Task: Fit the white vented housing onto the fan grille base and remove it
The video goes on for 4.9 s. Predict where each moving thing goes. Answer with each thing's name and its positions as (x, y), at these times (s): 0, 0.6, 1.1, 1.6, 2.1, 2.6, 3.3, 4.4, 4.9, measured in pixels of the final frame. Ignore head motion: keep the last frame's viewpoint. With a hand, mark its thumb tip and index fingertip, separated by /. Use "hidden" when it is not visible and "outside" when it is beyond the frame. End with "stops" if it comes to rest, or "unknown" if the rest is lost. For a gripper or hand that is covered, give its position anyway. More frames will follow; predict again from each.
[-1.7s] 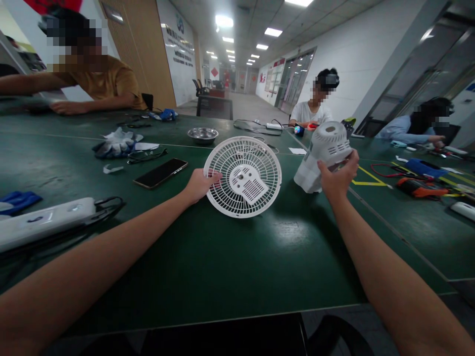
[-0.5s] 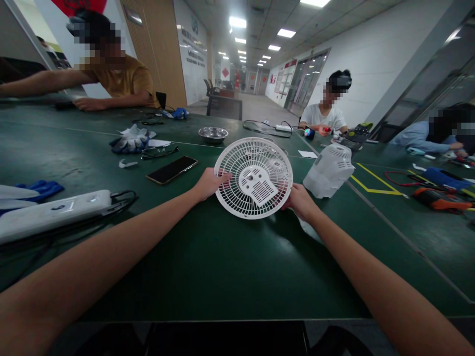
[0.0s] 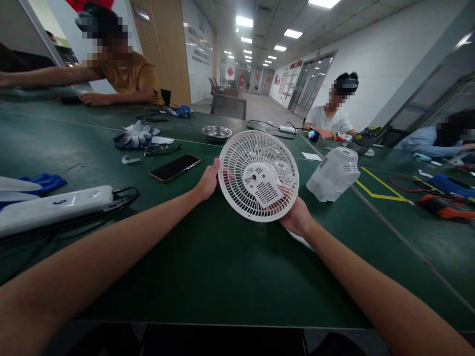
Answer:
round white fan grille with motor: (258, 176) (251, 198) (248, 203) stops
small white vented housing: hidden (281, 171) (281, 171) (283, 174) (287, 173) (276, 167) (265, 181) stops
left hand: (219, 157)/(231, 177) (230, 165)/(233, 178) (238, 176)/(236, 183) stops
right hand: (279, 185)/(273, 185) (275, 199)/(286, 190) (272, 201)/(278, 190) (282, 189)/(292, 169) (300, 174)/(299, 173) (283, 187)/(295, 167) (276, 201)/(281, 172) (269, 202)/(282, 168) (270, 202)/(280, 167)

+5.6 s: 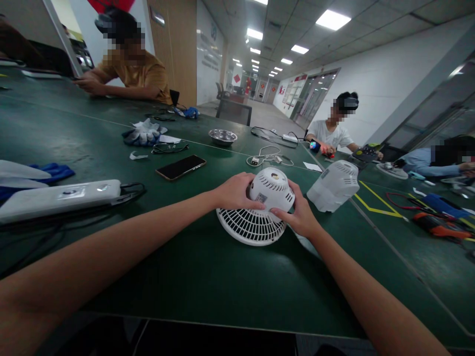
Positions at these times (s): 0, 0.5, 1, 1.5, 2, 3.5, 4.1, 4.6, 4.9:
round white fan grille with motor: (252, 213) (252, 213) (252, 213) (252, 213) (252, 213) (261, 201) stops
left hand: (264, 207)/(261, 185) (259, 199)/(267, 170) (262, 213)/(272, 168) (262, 213)/(271, 170) (263, 203)/(267, 168) (240, 189)/(241, 179) stops
right hand: (271, 210)/(282, 179) (275, 211)/(287, 175) (276, 214)/(282, 178) (276, 215)/(280, 179) (270, 208)/(286, 177) (277, 204)/(291, 176) stops

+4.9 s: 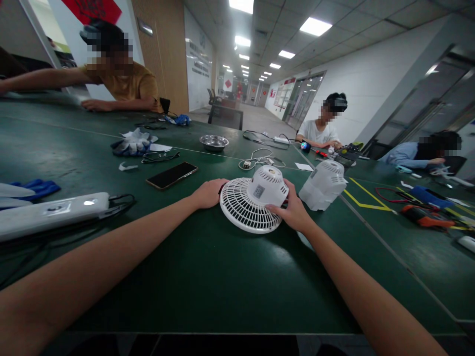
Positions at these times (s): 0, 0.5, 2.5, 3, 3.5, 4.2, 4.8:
round white fan grille with motor: (251, 205) (252, 204) (250, 201) (258, 189) (252, 188) stops
small white vented housing: (268, 188) (268, 187) (272, 182) (285, 183) (296, 184) (291, 191) (291, 191)
left hand: (231, 193)/(233, 184) (231, 193)/(234, 184) (231, 185)/(234, 179) (235, 182)/(237, 186) (232, 181)/(231, 187) stops

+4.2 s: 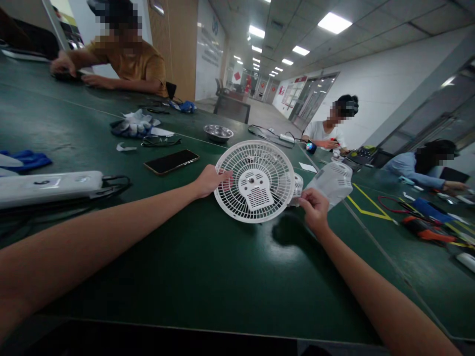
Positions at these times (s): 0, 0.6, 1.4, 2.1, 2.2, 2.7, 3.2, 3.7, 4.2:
tall white plastic housing: (330, 185) (330, 185) (330, 185) (330, 185) (330, 185) (329, 188) (343, 177) (306, 171) (332, 183)
right hand: (298, 198)/(302, 201) (322, 242)/(317, 228) (310, 213)/(315, 207) (309, 208)/(316, 205) (311, 206)/(319, 204) (332, 190)/(360, 188) (324, 184)/(349, 187) (294, 180)/(314, 177) (323, 187)/(346, 187)

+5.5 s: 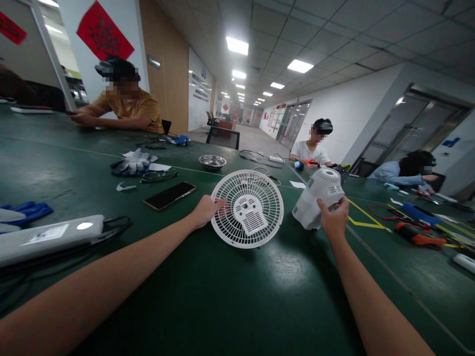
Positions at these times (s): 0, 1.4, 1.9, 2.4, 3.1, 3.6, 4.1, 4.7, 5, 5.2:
round white fan grille with motor: (247, 209) (246, 205) (251, 204) (245, 214) (241, 221) (243, 224) stops
small white vented housing: (283, 206) (283, 206) (283, 206) (283, 206) (283, 206) (277, 205) (278, 204) (265, 204) (256, 212) (256, 216)
left hand: (228, 200)/(228, 204) (226, 196)/(226, 205) (225, 195)/(226, 200) (228, 201)/(225, 198) (228, 198)/(228, 197) (229, 199)/(227, 198) (230, 199)/(228, 198) (229, 199)/(232, 197) (239, 197)/(246, 199) (245, 208)/(248, 204)
right hand: (319, 200)/(338, 195) (277, 214)/(286, 209) (268, 210)/(257, 210) (269, 211)/(267, 203) (259, 229)/(264, 211) (279, 211)/(287, 196) (294, 204)/(285, 203) (274, 217)/(282, 196) (266, 224)/(273, 198) (267, 227)/(272, 200)

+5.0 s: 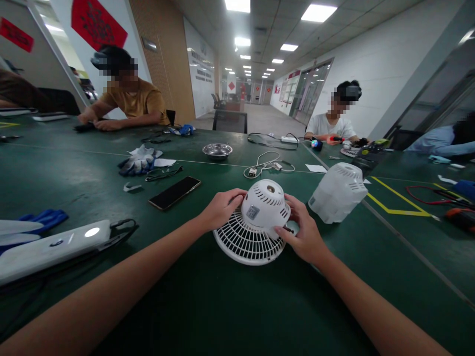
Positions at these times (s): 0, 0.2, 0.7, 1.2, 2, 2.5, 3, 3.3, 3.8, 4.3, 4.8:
round white fan grille with motor: (250, 228) (248, 233) (255, 234) (255, 234) (255, 234) (255, 234) (255, 234) (255, 234) (258, 223) stops
small white vented housing: (266, 207) (266, 211) (268, 211) (268, 210) (270, 209) (266, 217) (267, 217) (272, 216) (276, 203) stops
left hand: (242, 196)/(251, 196) (248, 210)/(253, 203) (252, 229)/(254, 209) (252, 228)/(253, 210) (255, 220)/(257, 192) (262, 256)/(258, 189) (259, 260)/(261, 193) (269, 250)/(262, 194) (240, 203)/(241, 189) (240, 203)/(241, 192) (238, 201)/(241, 194)
right hand: (276, 227)/(284, 195) (276, 230)/(282, 198) (272, 231)/(279, 196) (271, 231)/(277, 195) (266, 237)/(280, 191) (271, 254)/(277, 202) (274, 252)/(275, 205) (266, 249)/(281, 197) (275, 228)/(289, 191) (276, 235)/(289, 192) (276, 230)/(291, 192)

